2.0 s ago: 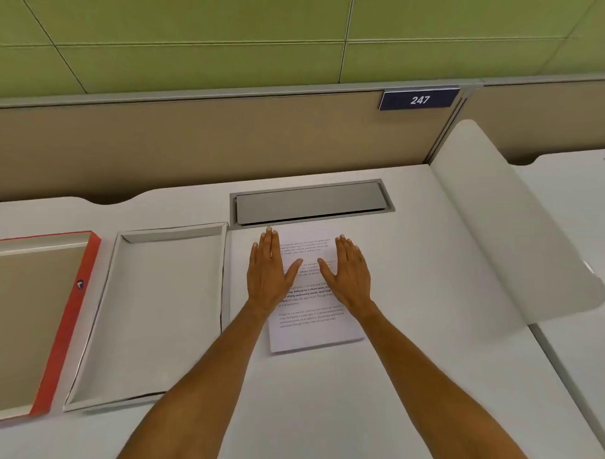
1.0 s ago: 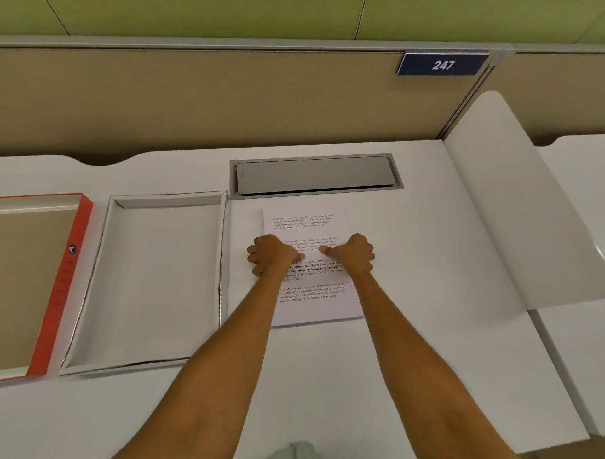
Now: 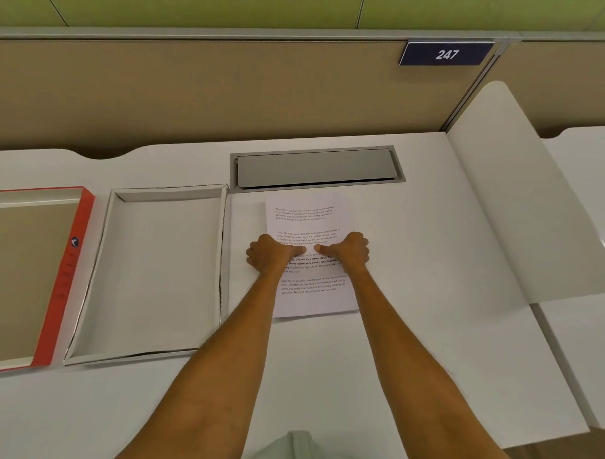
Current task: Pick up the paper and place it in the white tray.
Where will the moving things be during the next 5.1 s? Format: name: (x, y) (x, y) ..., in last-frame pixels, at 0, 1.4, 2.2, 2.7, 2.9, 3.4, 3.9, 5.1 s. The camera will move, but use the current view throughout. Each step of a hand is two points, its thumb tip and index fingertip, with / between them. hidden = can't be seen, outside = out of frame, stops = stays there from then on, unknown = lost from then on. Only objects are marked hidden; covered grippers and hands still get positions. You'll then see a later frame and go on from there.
stack of printed paper: (310, 254) (328, 222) (323, 226) (313, 218) (298, 219) (244, 230) (180, 245) (158, 261)
left hand: (303, 246)/(274, 245) (307, 235)/(281, 222) (303, 243)/(276, 221) (298, 230)/(272, 216) (286, 224)/(256, 213) (234, 226)/(206, 221) (168, 241)/(144, 237) (143, 258)/(128, 255)
right hand: (317, 244)/(348, 239) (335, 233)/(371, 214) (330, 240)/(366, 214) (323, 225)/(354, 213) (310, 217)/(342, 212) (260, 221)/(293, 214) (195, 236)/(230, 227) (182, 258)/(205, 247)

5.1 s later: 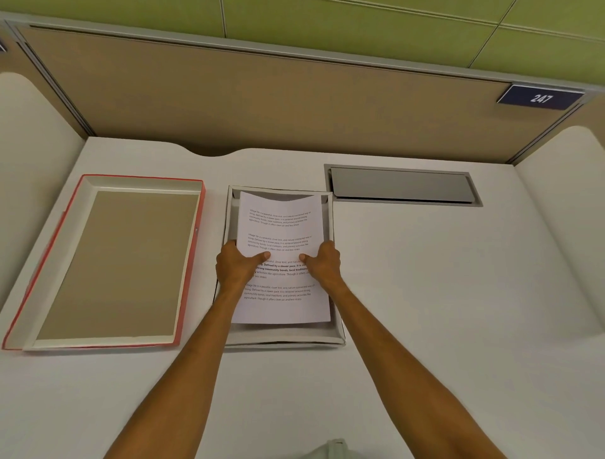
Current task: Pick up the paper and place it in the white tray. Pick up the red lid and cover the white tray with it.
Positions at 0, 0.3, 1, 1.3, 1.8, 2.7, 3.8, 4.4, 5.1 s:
left hand: (267, 253)/(248, 249) (268, 254)/(249, 251) (268, 260)/(250, 247) (268, 259)/(247, 244) (265, 256)/(245, 246) (253, 265)/(254, 269) (286, 294)/(281, 301) (283, 297)/(281, 305) (72, 249)/(39, 241)
right hand: (300, 256)/(317, 248) (303, 257)/(318, 250) (304, 264)/(317, 252) (303, 264)/(318, 249) (301, 264)/(317, 252) (283, 222)/(298, 205) (268, 215)/(276, 202) (268, 211)/(275, 199) (185, 229)/(204, 222)

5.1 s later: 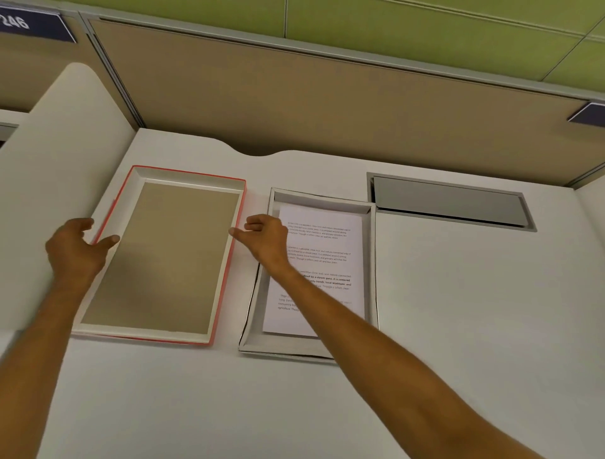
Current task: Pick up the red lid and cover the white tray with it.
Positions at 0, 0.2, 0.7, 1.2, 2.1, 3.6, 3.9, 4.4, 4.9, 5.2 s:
red box lid: (161, 252) (161, 252) (161, 251) (150, 241) (199, 238) (322, 273) stops
left hand: (121, 239)/(92, 229) (122, 247)/(89, 240) (93, 255)/(82, 253) (82, 232)/(56, 223) (180, 189)/(167, 189) (273, 249)/(258, 234) (275, 252)/(258, 237) (276, 255)/(256, 239) (303, 257)/(284, 225) (303, 253)/(285, 223)
right hand: (230, 230)/(247, 224) (219, 249)/(241, 248) (219, 265)/(232, 268) (181, 214)/(213, 200) (186, 182)/(196, 186) (393, 250)/(394, 239) (387, 255)/(388, 245) (376, 259)/(384, 250) (343, 262)/(369, 235) (343, 258)/(368, 232)

